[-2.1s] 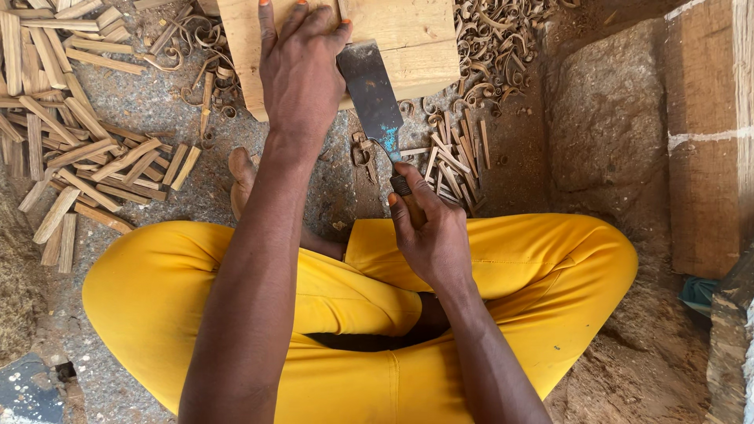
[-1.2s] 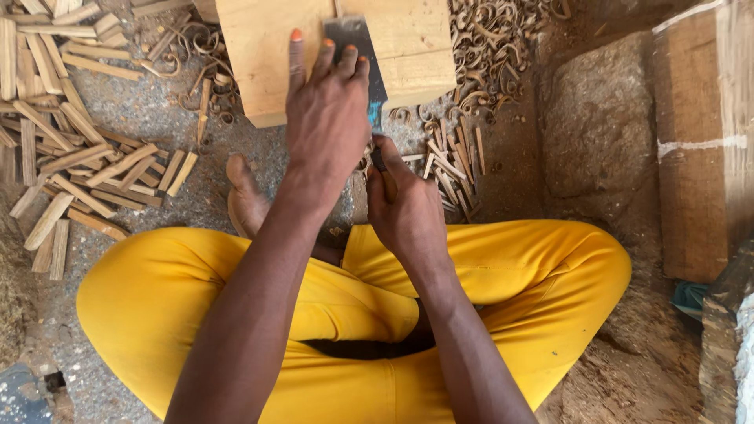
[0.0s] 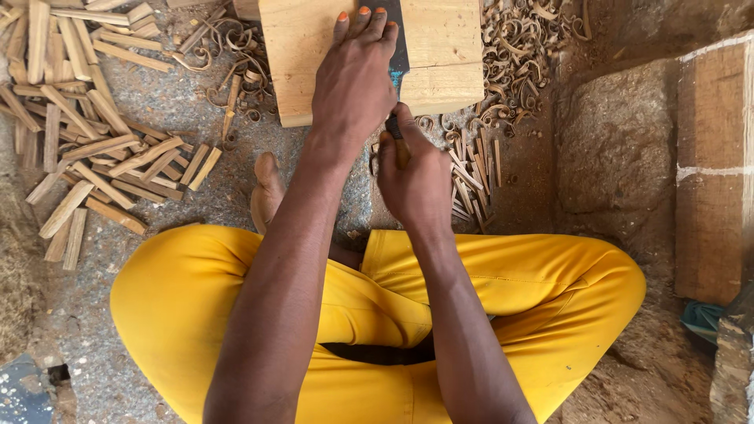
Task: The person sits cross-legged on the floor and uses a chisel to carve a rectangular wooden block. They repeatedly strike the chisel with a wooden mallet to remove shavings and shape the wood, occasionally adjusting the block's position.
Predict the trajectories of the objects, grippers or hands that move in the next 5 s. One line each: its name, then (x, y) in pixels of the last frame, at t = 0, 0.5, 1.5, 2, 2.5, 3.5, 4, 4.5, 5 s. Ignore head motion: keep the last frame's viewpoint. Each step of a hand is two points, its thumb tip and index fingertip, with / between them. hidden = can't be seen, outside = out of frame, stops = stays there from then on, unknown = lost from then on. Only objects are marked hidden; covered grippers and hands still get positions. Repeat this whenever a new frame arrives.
wide-bladed chisel with wooden handle: (397, 80) (445, 135) (431, 144) (418, 143) (415, 144) (400, 93) (398, 80) (444, 151) (441, 144)
thin shaved wooden stick: hidden (375, 3) (377, 8) (378, 14) (378, 19) hidden hidden hidden (402, 34)
left hand: (375, 69)/(387, 23) (366, 62)/(386, 26) (366, 58)/(380, 39) (348, 60)/(380, 38) (355, 66)/(380, 39) (351, 72)/(383, 33) (350, 69)/(374, 1) (382, 16)/outside (409, 35)/outside
right hand: (390, 136)/(400, 107) (437, 183)/(448, 160) (424, 204)/(436, 173) (418, 203)/(427, 174) (414, 204)/(425, 174) (398, 150)/(403, 117) (394, 133)/(396, 102) (437, 205)/(447, 175) (429, 199)/(442, 166)

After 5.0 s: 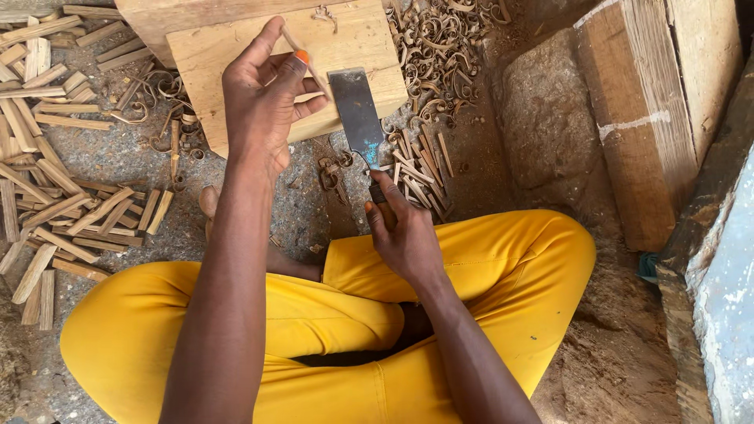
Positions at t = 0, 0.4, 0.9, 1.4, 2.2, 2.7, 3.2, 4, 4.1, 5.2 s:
wide-bladed chisel with wooden handle: (369, 151) (372, 149) (377, 159) (378, 148) (371, 150) (406, 150) (375, 150) (363, 155) (367, 153) (373, 150)
thin shaved wooden stick: (305, 60) (333, 73) (407, 126) (408, 116) hidden hidden hidden hidden (318, 58) (428, 129)
left hand: (308, 60)/(279, 20) (336, 68)/(312, 34) (408, 106)/(394, 87) (387, 93)/(383, 70) (301, 85)/(316, 69) (298, 85)/(309, 68) (303, 89)/(312, 55) (322, 62)/(321, 45) (326, 68)/(318, 47) (434, 128)/(438, 98)
right hand: (369, 204)/(376, 171) (368, 207)/(374, 169) (370, 214)/(378, 172) (377, 213)/(386, 170) (381, 198)/(374, 159) (400, 205)/(386, 178) (389, 205)/(380, 177) (377, 202)/(368, 176) (379, 200)/(366, 187) (373, 195)/(363, 189)

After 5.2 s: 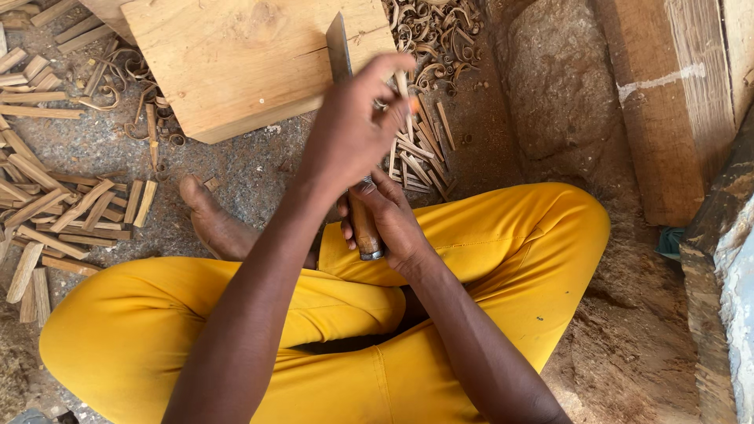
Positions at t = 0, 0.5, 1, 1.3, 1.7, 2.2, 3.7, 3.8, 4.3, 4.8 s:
wide-bladed chisel with wooden handle: (351, 130) (359, 136) (357, 140) (355, 141) (358, 141) (363, 138) (343, 130) (343, 131) (334, 139) (325, 140)
flat pale wooden stick: hidden hidden hidden hidden (61, 74) (250, 9) (258, 15) (259, 17) (266, 21) (268, 27)
left hand: (412, 101)/(415, 67) (33, 20)/(34, 22) outside (27, 164)/outside (26, 65)/outside (246, 35)/(246, 58) (273, 60)/(269, 44) (273, 63)/(267, 40) (267, 83)/(271, 48) (270, 78)/(271, 48)
right hand: (354, 179)/(344, 173) (359, 182)/(351, 175) (354, 183)/(344, 174) (355, 181)/(344, 172) (357, 182)/(347, 174) (363, 174)/(351, 169) (354, 197)/(358, 149) (353, 196)/(358, 151) (347, 204)/(352, 158) (340, 207)/(344, 159)

